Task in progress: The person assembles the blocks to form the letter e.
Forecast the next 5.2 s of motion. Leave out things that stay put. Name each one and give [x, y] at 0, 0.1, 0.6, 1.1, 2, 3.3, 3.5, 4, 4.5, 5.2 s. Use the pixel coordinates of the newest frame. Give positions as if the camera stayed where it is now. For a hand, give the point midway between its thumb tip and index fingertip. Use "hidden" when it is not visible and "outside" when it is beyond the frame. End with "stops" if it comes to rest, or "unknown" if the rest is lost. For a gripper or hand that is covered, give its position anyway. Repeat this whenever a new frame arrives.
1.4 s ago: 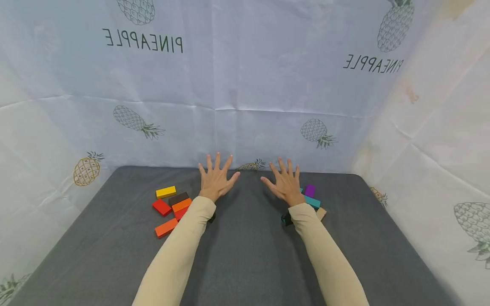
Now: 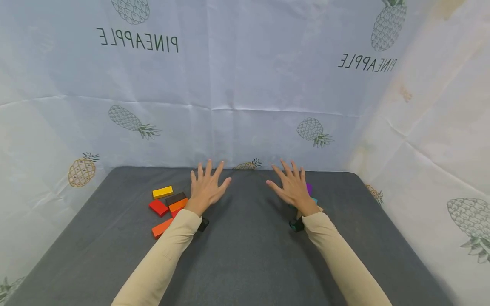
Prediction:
red block: [175, 213] [175, 213] [175, 213] hidden hidden [186, 209] [186, 211] [189, 212] [193, 207] [214, 200]
light wooden block: [320, 209] [320, 209] [320, 209] [320, 209] [320, 209] [313, 214] [314, 215] [315, 217] [310, 206] [282, 194]
left hand: [226, 171] [225, 172] [220, 175] [216, 178] [204, 189] [187, 215] [185, 216] [188, 217] [191, 210] [214, 203]
right hand: [270, 174] [272, 175] [279, 180] [289, 187] [303, 202] [311, 221] [312, 224] [316, 224] [313, 212] [283, 199]

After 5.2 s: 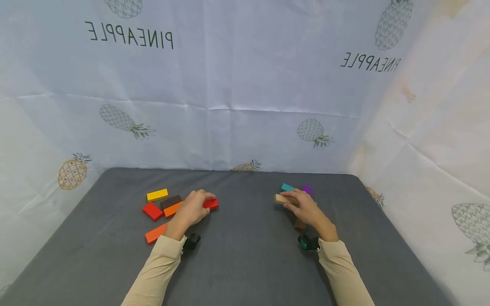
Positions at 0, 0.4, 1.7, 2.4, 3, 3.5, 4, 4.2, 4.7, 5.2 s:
red block: [211, 204] [219, 200] [229, 202] [234, 204] [235, 204] [238, 204] [240, 208] stops
light wooden block: [283, 199] [269, 198] [256, 203] stops
left hand: [211, 206] [219, 204] [227, 204] [233, 207] [236, 204] [243, 207] [244, 213] stops
right hand: [283, 202] [268, 201] [260, 205] [254, 206] [255, 205] [262, 201] [268, 197] [271, 196] [282, 206] [291, 216]

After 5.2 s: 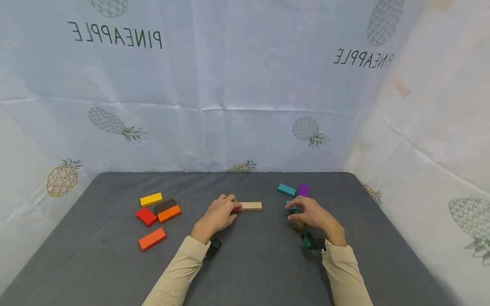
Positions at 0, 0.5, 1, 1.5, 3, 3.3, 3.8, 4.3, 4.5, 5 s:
brown wooden block: [299, 224] [298, 222] [295, 222] [292, 218] [276, 204] [273, 198] [268, 194] [264, 196] [264, 196] [261, 193]
right hand: [288, 216] [293, 228] [291, 225] [291, 221] [277, 207] [271, 201] [267, 197] [265, 198] stops

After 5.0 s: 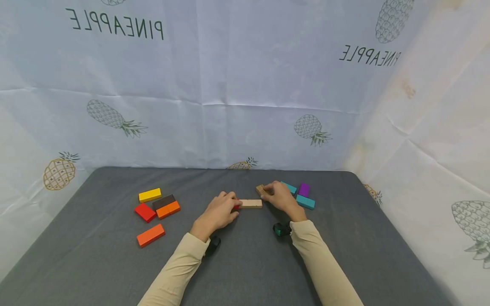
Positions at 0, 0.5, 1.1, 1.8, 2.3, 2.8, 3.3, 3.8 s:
right hand: [262, 195] [259, 194] [258, 195] [268, 191] [276, 190] [283, 189] [291, 188] [297, 191]

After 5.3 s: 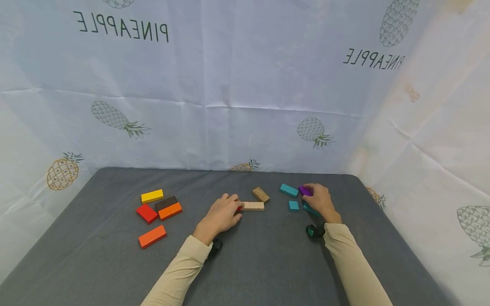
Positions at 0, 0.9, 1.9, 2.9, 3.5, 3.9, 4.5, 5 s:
purple block: [305, 191] [292, 185] [270, 182] [250, 181] [242, 184] stops
right hand: [305, 192] [291, 186] [267, 183] [246, 183] [240, 186] [244, 184] [246, 188] [247, 187]

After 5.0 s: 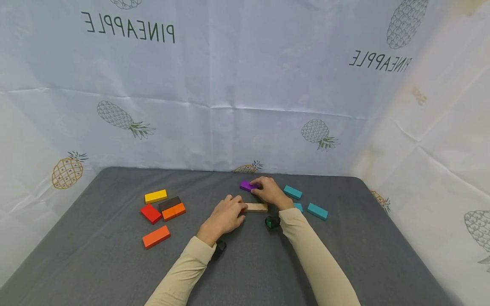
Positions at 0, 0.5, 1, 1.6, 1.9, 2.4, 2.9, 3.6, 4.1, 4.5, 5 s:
right hand: [250, 188] [257, 187] [264, 187] [273, 189] [280, 190] [294, 194] [303, 200] [316, 212] [317, 213] [316, 212] [312, 208]

